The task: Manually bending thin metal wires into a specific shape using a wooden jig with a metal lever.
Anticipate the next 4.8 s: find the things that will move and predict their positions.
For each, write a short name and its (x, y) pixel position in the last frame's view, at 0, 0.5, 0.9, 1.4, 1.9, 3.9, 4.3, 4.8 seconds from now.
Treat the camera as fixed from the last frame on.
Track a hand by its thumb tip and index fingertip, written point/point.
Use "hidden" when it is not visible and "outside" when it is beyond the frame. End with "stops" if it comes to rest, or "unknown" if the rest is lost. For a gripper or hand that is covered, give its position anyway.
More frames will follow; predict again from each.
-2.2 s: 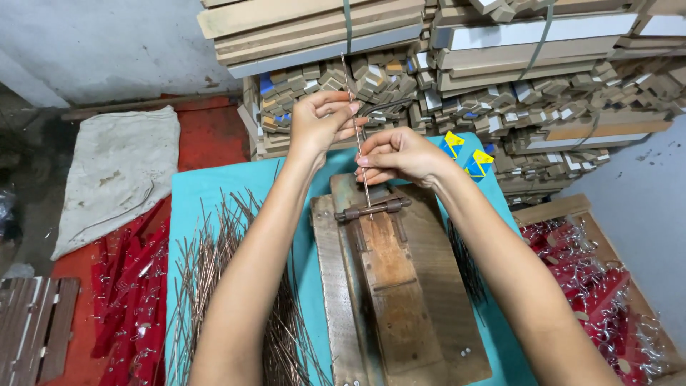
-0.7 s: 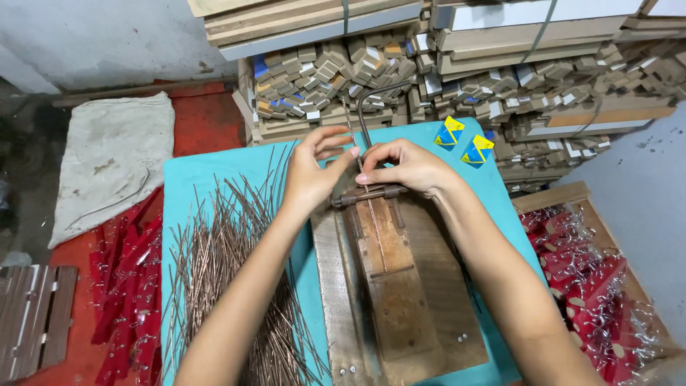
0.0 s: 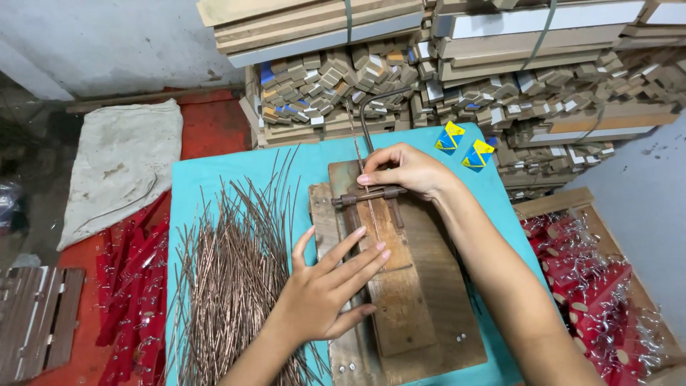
thin copper wire: (367, 189) (363, 178) (360, 177) (364, 184) (367, 209) (377, 240) stops
curved metal jig lever: (366, 131) (367, 138) (368, 124) (378, 102) hidden (467, 253) (460, 253) (462, 142)
left hand: (379, 306)/(387, 256) (384, 323)/(385, 253) (387, 325)/(383, 252) (396, 342)/(384, 252) (396, 342)/(381, 255) (394, 328)/(384, 253) stops
right hand: (361, 183)/(363, 182) (379, 90)/(397, 104) (385, 39)/(372, 55) outside unknown

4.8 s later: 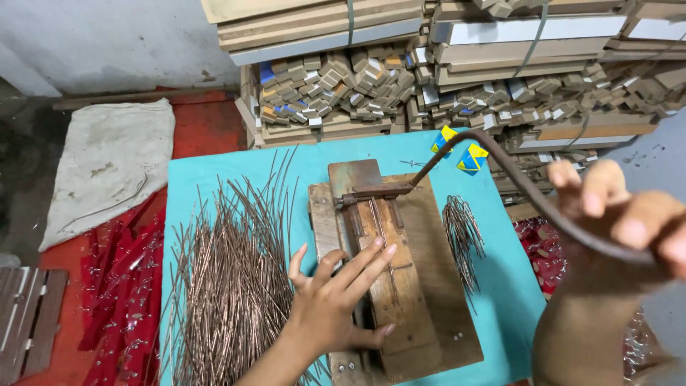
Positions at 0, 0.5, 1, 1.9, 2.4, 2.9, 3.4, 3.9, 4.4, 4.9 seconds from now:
thin copper wire: (381, 233) (381, 231) (378, 230) (384, 223) (383, 222) (389, 226) (381, 206) (368, 169) (451, 140) (483, 224)
curved metal jig lever: (480, 137) (401, 91) (365, 131) stops
left hand: (394, 325)/(389, 251) (394, 329)/(389, 253) (392, 329)/(388, 252) (397, 314)/(391, 241) (394, 297)/(393, 238) (396, 281)/(398, 233) (384, 262)/(384, 213) (385, 249)/(382, 201) (441, 275)/(450, 224) (501, 330)/(495, 293)
right hand: (684, 264)/(668, 260) (443, 25)/outside (357, 94)/(364, 89) (386, 198)/(371, 189) (383, 191)/(370, 187) (383, 196)/(376, 195) (379, 178)/(367, 177) (367, 140)/(359, 133) (456, 109)/(453, 99) (486, 202)/(477, 197)

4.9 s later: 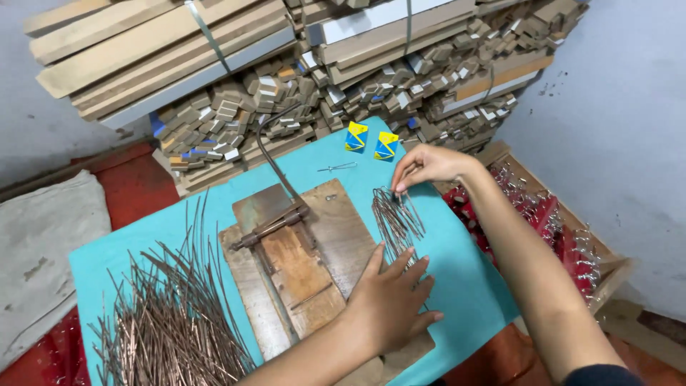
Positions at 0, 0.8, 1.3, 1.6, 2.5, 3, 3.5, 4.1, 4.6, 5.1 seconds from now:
left hand: (441, 318)/(432, 279) (424, 314)/(410, 262) (265, 341)/(240, 287) (201, 370)/(155, 344) outside/(193, 382) outside/(181, 377) outside outside outside/(160, 368) outside/(175, 371)
right hand: (402, 190)/(393, 188) (379, 243)/(377, 207) (374, 243)/(359, 224) (293, 327)/(276, 320) (180, 362)/(193, 332) (179, 364)/(190, 364) (168, 353)/(185, 355) (147, 323)/(165, 337) outside outside

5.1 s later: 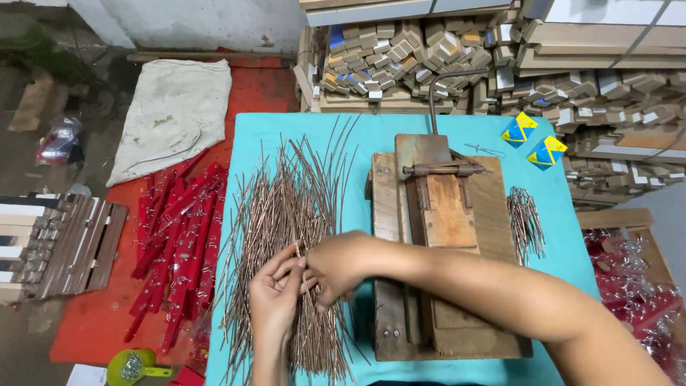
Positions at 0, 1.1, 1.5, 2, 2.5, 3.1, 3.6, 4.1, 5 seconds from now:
pair of thin copper wires: (300, 261) (488, 120) (555, 100) (564, 100) (502, 114) (490, 92) (477, 40) (464, 45) (444, 107)
left hand: (303, 266)/(297, 243) (451, 206)/(447, 186) (495, 194)/(494, 175) (474, 196)/(476, 180) (473, 187)/(476, 170) (465, 174)/(467, 157) (456, 124)/(461, 102) (447, 134)/(449, 118) (443, 138)/(442, 133)
right hand: (323, 306)/(343, 295) (463, 171)/(474, 178) (512, 164)/(513, 161) (487, 167)/(493, 159) (488, 147)/(486, 134) (475, 134)/(470, 119) (464, 74)/(461, 61) (451, 84)/(446, 70) (439, 120)/(435, 115)

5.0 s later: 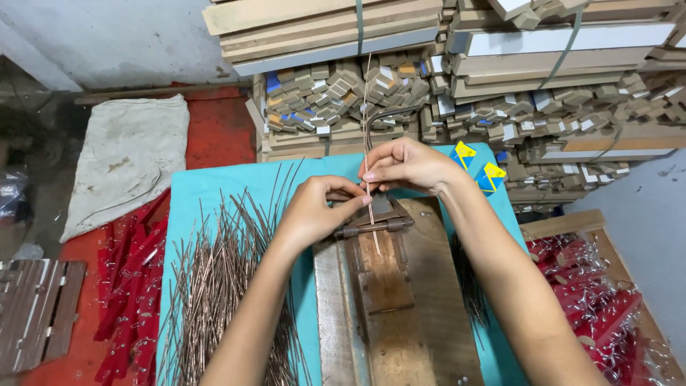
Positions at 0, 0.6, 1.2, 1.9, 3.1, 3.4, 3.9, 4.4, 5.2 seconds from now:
curved metal jig lever: (369, 137) (369, 137) (369, 137) (369, 137) (380, 145) (380, 137) (390, 98) (438, 114) (494, 292)
pair of thin copper wires: (367, 166) (366, 196) (371, 209) (370, 211) (363, 198) (365, 198) (371, 206) (379, 247) (386, 286)
left hand: (367, 201)/(367, 194) (390, 310)/(398, 264) (385, 359)/(398, 294) (378, 361)/(393, 298) (369, 328)/(387, 288) (366, 315)/(388, 290) (379, 373)/(386, 288) outside/(390, 293) outside/(387, 298)
right hand: (365, 177)/(362, 171) (370, 220)/(367, 219) (362, 194)/(359, 206) (361, 203)/(358, 212) (438, 57)/(406, 63) (445, 43)/(414, 48) outside outside outside

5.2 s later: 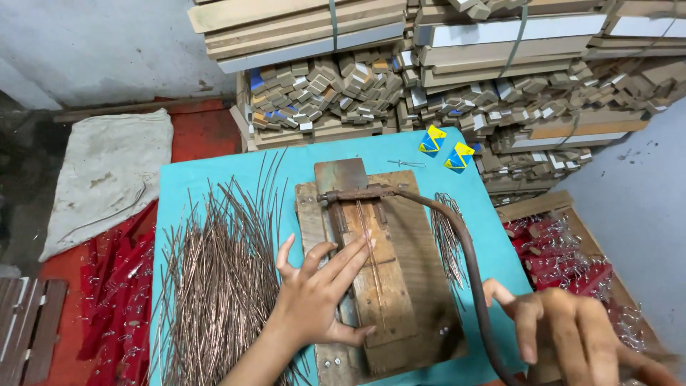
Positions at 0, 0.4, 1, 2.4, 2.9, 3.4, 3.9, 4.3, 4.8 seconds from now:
curved metal jig lever: (458, 223) (448, 246) (451, 238) (355, 102) (348, 132) stops
pair of thin copper wires: (367, 236) (366, 236) (362, 235) (358, 226) (358, 218) (361, 220) (365, 229) (348, 203) (348, 177)
left hand: (376, 334)/(367, 245) (378, 332)/(365, 244) (378, 329)/(371, 246) (372, 336)/(369, 249) (378, 326)/(371, 245) (372, 286)/(368, 235) (377, 264)/(373, 246) (353, 243)/(350, 222) (348, 216)/(339, 188)
right hand: (673, 380)/(601, 380) outside (579, 377)/outside (388, 23)/(389, 12) (378, 95)/(377, 104) (362, 179)/(347, 172) (359, 189)/(353, 187) (344, 168)/(337, 163) (346, 141)/(342, 134)

